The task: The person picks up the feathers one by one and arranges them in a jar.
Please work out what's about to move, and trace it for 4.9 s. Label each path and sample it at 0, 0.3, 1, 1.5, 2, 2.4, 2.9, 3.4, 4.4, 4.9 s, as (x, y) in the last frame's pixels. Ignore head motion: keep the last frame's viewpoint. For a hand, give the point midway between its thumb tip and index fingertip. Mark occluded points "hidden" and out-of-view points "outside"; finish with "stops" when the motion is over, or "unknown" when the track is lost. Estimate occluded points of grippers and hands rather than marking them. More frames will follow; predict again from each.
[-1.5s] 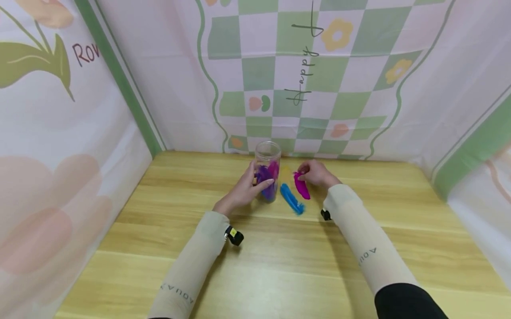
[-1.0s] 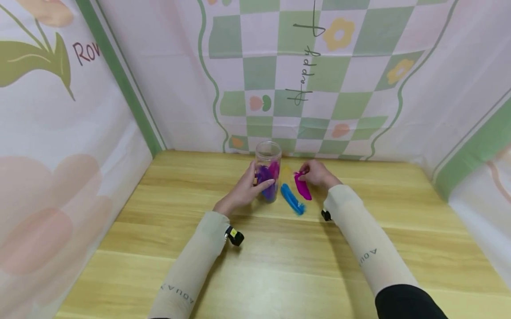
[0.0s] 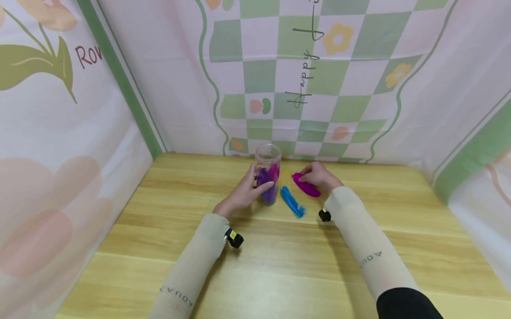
magenta feather: (307, 187) (306, 185) (305, 185) (305, 183) (305, 180) (305, 175) (304, 169) (304, 165) (301, 158) (299, 152)
right hand: (310, 178) (311, 173) (313, 172) (316, 168) (320, 164) (319, 158) (318, 151) (318, 147) (317, 140) (315, 134)

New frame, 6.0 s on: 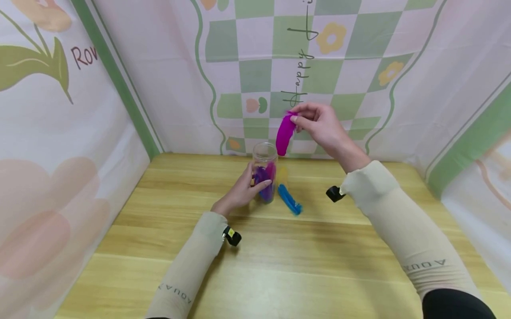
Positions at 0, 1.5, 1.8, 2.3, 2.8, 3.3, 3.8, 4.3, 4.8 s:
magenta feather: (284, 135) (270, 140) (269, 145) (270, 153) (267, 158) (265, 163) stops
right hand: (301, 115) (285, 122) (281, 129) (281, 136) (281, 140) (278, 145) (278, 147) stops

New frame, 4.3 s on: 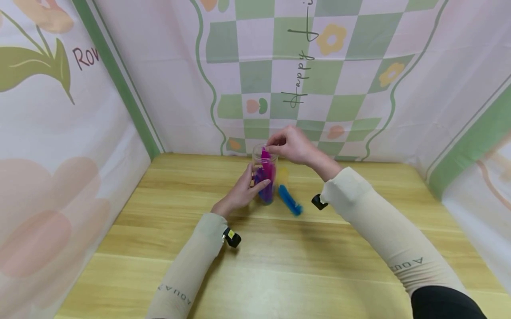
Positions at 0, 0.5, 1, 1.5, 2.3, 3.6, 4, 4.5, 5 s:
magenta feather: (266, 167) (266, 167) (267, 168) (263, 182) stops
right hand: (276, 150) (276, 151) (277, 150) (277, 151) (286, 149) (299, 164) (299, 169) (298, 179) (298, 185)

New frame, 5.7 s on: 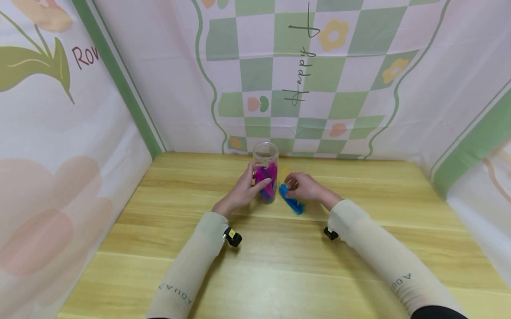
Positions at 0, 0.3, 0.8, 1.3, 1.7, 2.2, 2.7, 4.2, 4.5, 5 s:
blue feather: (291, 199) (291, 199) (289, 200) (290, 199) (289, 200) (288, 194) (288, 186) (290, 159) (290, 155) (290, 148)
right hand: (296, 189) (296, 190) (296, 192) (297, 193) (297, 192) (298, 186) (300, 177) (304, 152) (305, 148) (305, 140)

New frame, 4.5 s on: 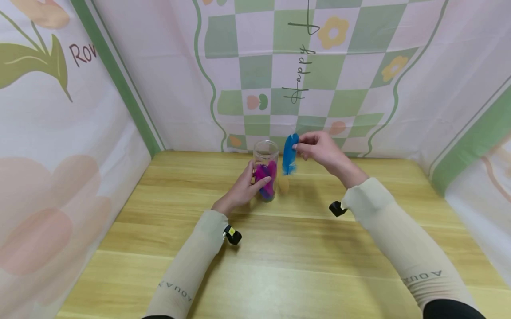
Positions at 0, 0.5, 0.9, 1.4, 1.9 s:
blue feather: (290, 153) (289, 146) (288, 139) (286, 132) (283, 126)
right hand: (304, 146) (305, 138) (305, 131) (302, 124) (299, 119)

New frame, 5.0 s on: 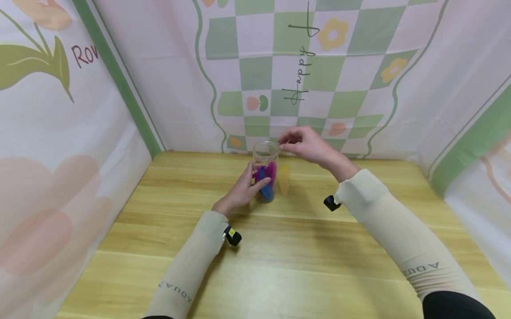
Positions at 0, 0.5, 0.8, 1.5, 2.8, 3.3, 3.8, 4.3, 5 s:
right hand: (290, 146) (294, 146) (296, 149) (301, 154) (300, 172) stops

